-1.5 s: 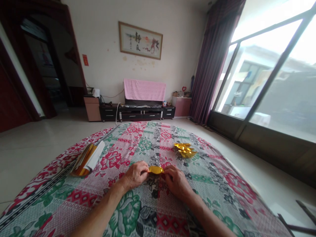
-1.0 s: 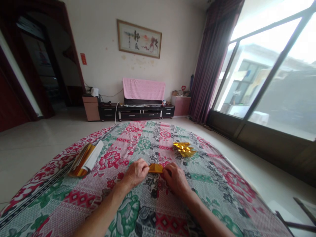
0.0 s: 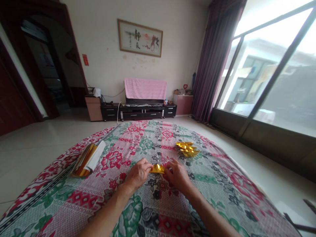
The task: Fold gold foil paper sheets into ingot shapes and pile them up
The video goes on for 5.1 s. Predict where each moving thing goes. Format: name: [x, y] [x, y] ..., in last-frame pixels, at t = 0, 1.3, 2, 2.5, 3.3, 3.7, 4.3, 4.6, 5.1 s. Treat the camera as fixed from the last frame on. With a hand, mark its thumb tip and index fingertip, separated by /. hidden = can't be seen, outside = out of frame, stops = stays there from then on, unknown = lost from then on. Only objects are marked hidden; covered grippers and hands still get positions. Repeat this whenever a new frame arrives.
gold foil paper sheet: [157, 169] [156, 168] [157, 168] [157, 169] [156, 169] [156, 164] [158, 162] [157, 163] [155, 160]
left hand: [150, 167]/[154, 169] [150, 166]/[154, 169] [152, 168]/[154, 169] [152, 167]/[153, 169] [151, 168]/[152, 166] [149, 165]/[152, 166] [149, 164]/[153, 163] [148, 165]/[153, 164] [148, 160]/[148, 152]
right hand: [167, 168]/[166, 172] [162, 169]/[164, 172] [162, 168]/[164, 169] [162, 168]/[162, 169] [163, 169]/[162, 170] [162, 165]/[161, 167] [166, 158]/[165, 154] [164, 160]/[164, 157] [163, 159]/[165, 156]

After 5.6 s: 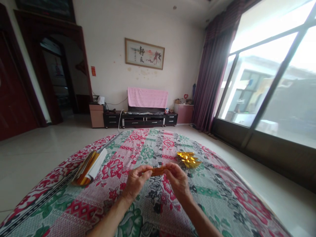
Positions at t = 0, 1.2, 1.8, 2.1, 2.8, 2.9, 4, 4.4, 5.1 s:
gold foil paper sheet: [157, 171] [158, 174] [157, 177] [157, 176] [155, 179] stops
left hand: [151, 171]/[152, 169] [152, 175]/[155, 172] [152, 175]/[155, 176] [152, 173]/[155, 172] [154, 177]/[156, 180] [154, 177]/[156, 180] stops
right hand: [165, 170]/[166, 166] [166, 171]/[167, 168] [162, 174]/[162, 172] [162, 175]/[163, 173] [159, 180]/[156, 179] [159, 180]/[155, 180] [159, 180]/[158, 181] [161, 178]/[157, 179] [161, 177]/[159, 175]

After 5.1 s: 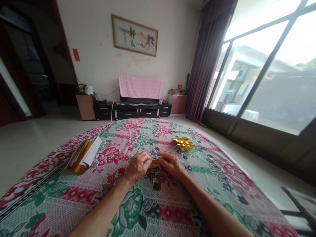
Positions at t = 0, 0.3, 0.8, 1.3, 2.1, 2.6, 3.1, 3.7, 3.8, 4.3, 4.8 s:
gold foil paper sheet: [154, 164] [155, 165] [154, 161] [154, 160] [155, 162] [154, 163] [155, 162] [154, 157] [154, 157] [153, 155] [152, 155]
left hand: [150, 160]/[152, 163] [152, 161]/[153, 165] [149, 161]/[151, 158] [147, 158]/[149, 158] [148, 159]/[151, 156] [150, 160]/[152, 162] [152, 160]/[154, 160] [148, 155]/[151, 157] [148, 155]/[151, 156] [147, 156]/[149, 155] [146, 151]/[147, 152]
right hand: [159, 160]/[156, 159] [159, 161]/[156, 164] [162, 157]/[159, 160] [163, 156]/[160, 160] [163, 156]/[160, 159] [161, 158]/[159, 163] [160, 156]/[159, 152] [161, 153]/[157, 152] stops

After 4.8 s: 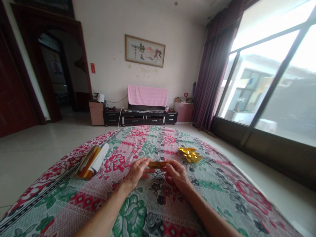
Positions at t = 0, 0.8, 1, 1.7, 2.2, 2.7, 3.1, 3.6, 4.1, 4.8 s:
gold foil paper sheet: [157, 165] [158, 165] [158, 166] [157, 166] [158, 167] [158, 168] [158, 170] stops
left hand: [151, 160]/[152, 161] [152, 163]/[155, 163] [152, 164]/[155, 163] [152, 165]/[155, 164] [151, 168]/[156, 166] [151, 168]/[157, 165] [152, 170]/[158, 168] stops
right hand: [166, 163]/[164, 163] [167, 163]/[162, 163] [167, 163]/[162, 162] [166, 165]/[160, 163] [167, 168]/[160, 164] [166, 170]/[159, 165] [166, 170]/[158, 167] [166, 170]/[158, 168] stops

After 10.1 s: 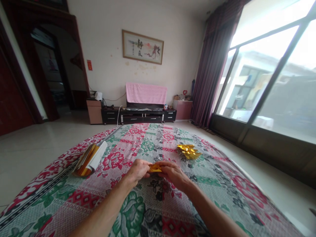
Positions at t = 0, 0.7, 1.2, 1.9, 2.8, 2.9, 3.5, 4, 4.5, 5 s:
gold foil paper sheet: [155, 169] [155, 167] [155, 169] [155, 168] [156, 168] [156, 168] [157, 165] [158, 162] stops
left hand: [150, 170]/[156, 165] [150, 168]/[155, 164] [150, 170]/[155, 165] [150, 167]/[155, 164] [152, 166]/[155, 164] stops
right hand: [159, 167]/[154, 165] [161, 166]/[156, 165] [160, 168]/[155, 165] [159, 166]/[154, 165] [158, 166]/[153, 165] [158, 166]/[153, 166] [161, 161]/[157, 163] [163, 159]/[159, 160] [164, 159]/[160, 158] [162, 160]/[160, 162]

